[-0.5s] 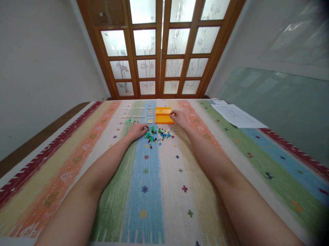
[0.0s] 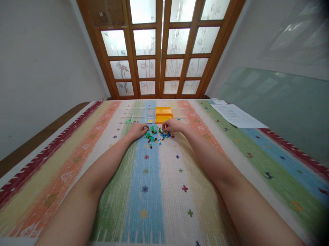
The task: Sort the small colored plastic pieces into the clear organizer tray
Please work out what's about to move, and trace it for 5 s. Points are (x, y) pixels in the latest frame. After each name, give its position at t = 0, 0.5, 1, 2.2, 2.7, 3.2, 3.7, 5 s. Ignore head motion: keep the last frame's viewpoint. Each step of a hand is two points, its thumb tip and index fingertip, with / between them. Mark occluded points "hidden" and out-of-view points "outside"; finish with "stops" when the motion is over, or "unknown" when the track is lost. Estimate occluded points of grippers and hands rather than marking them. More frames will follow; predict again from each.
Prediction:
small blue plastic piece: hidden hidden (161, 129) (176, 117) hidden hidden hidden hidden
small yellow plastic piece: hidden hidden hidden hidden hidden hidden (159, 131) (147, 119)
left hand: (148, 129)/(148, 129) (148, 129)/(148, 129) (148, 129)/(148, 129) (148, 129)/(148, 129) (149, 128)/(149, 127) (160, 132)/(160, 131) (158, 132)/(159, 132) (148, 119)/(147, 119)
right hand: (165, 130)/(164, 131) (162, 131)/(163, 132) (162, 130)/(162, 132) (178, 117)/(177, 117) (171, 119)/(170, 119) (166, 121)/(166, 121) (167, 121)/(166, 121) (156, 128)/(157, 129)

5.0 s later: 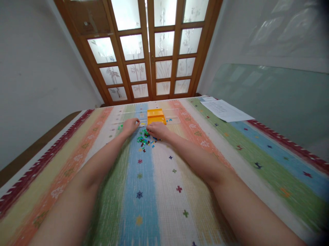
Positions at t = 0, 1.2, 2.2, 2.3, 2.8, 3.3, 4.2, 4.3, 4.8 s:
small orange plastic piece: hidden (144, 134) (146, 121) hidden hidden hidden hidden hidden hidden
small yellow plastic piece: hidden hidden hidden hidden hidden (142, 138) (138, 121) stops
left hand: (139, 123)/(139, 123) (138, 137)/(139, 136) (137, 136)/(139, 136) (138, 137)/(139, 136) (141, 140)/(144, 140) (141, 140)/(143, 140) (137, 122)/(137, 121) stops
right hand: (148, 131)/(149, 132) (146, 136)/(145, 136) (147, 122)/(147, 123) (148, 124)/(148, 125) (156, 132)/(155, 133) (154, 136)/(152, 136) stops

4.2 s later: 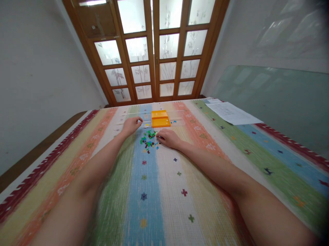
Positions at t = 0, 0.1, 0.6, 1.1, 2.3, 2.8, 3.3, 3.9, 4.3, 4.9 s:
small yellow plastic piece: hidden hidden hidden hidden (150, 127) (143, 124) hidden hidden hidden hidden
small yellow plastic piece: hidden hidden hidden hidden hidden hidden hidden (162, 139) (157, 133) (148, 120)
left hand: (141, 123)/(142, 122) (142, 122)/(142, 121) (142, 122)/(142, 122) (150, 135)/(151, 134) (150, 128)/(150, 128) (143, 123)/(142, 122) (152, 133)/(152, 132) (162, 140)/(161, 141) (158, 134)/(157, 133) (148, 120)/(147, 120)
right hand: (158, 138)/(157, 138) (158, 138)/(157, 139) (158, 138)/(157, 138) (160, 135)/(159, 136) (163, 133)/(162, 134) (163, 134)/(162, 134) (163, 133)/(162, 134) (165, 129)/(164, 130) stops

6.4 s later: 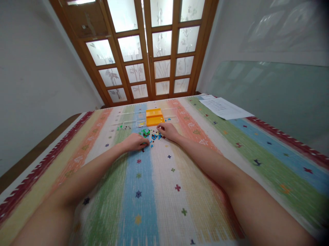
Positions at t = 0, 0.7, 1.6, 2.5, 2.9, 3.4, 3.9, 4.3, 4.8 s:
small yellow plastic piece: (149, 144) (140, 120) hidden hidden hidden hidden hidden hidden hidden
small green plastic piece: hidden hidden (141, 130) (115, 125) (117, 125) hidden hidden hidden hidden
left hand: (146, 145)/(149, 146) (139, 120)/(139, 120) (142, 131)/(142, 131) (114, 125)/(114, 124) (118, 125)/(117, 123) (139, 132)/(140, 131) (144, 134)/(145, 133) stops

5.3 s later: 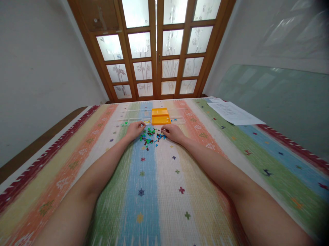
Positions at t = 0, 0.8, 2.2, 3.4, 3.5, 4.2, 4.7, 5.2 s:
small dark green plastic piece: (144, 126) (133, 119) hidden hidden hidden hidden hidden hidden
small blue plastic piece: hidden hidden hidden (155, 130) (155, 130) (168, 120) (178, 118) hidden
left hand: (145, 127)/(145, 127) (133, 118)/(133, 119) (143, 136)/(142, 136) (154, 132)/(154, 133) (154, 132)/(154, 133) (150, 130)/(150, 131) (147, 129)/(146, 130) (147, 130)/(146, 130)
right hand: (163, 131)/(162, 132) (163, 131)/(162, 132) (163, 131)/(162, 132) (158, 133)/(157, 132) (158, 133)/(157, 132) (169, 121)/(169, 122) (178, 118)/(178, 118) (169, 127)/(168, 127)

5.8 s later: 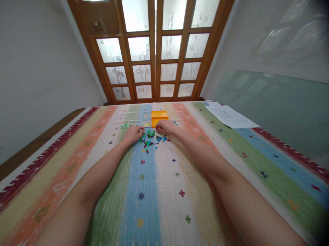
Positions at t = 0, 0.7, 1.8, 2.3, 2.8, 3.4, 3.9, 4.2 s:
small plastic piece: (156, 128) (164, 116) hidden hidden hidden hidden hidden hidden
small white plastic piece: hidden hidden hidden (163, 139) (164, 127) (168, 117) hidden hidden
left hand: (144, 131)/(144, 131) (145, 132)/(144, 132) (144, 132)/(144, 132) (144, 132)/(144, 132) (144, 132)/(144, 132) (145, 132)/(144, 133) (146, 133)/(146, 134) (148, 136)/(149, 135)
right hand: (159, 130)/(157, 131) (166, 118)/(164, 117) (166, 142)/(169, 142) (168, 141)/(167, 140) (166, 128)/(165, 127) (169, 118)/(168, 114) (163, 121)/(162, 121) (163, 122)/(162, 121)

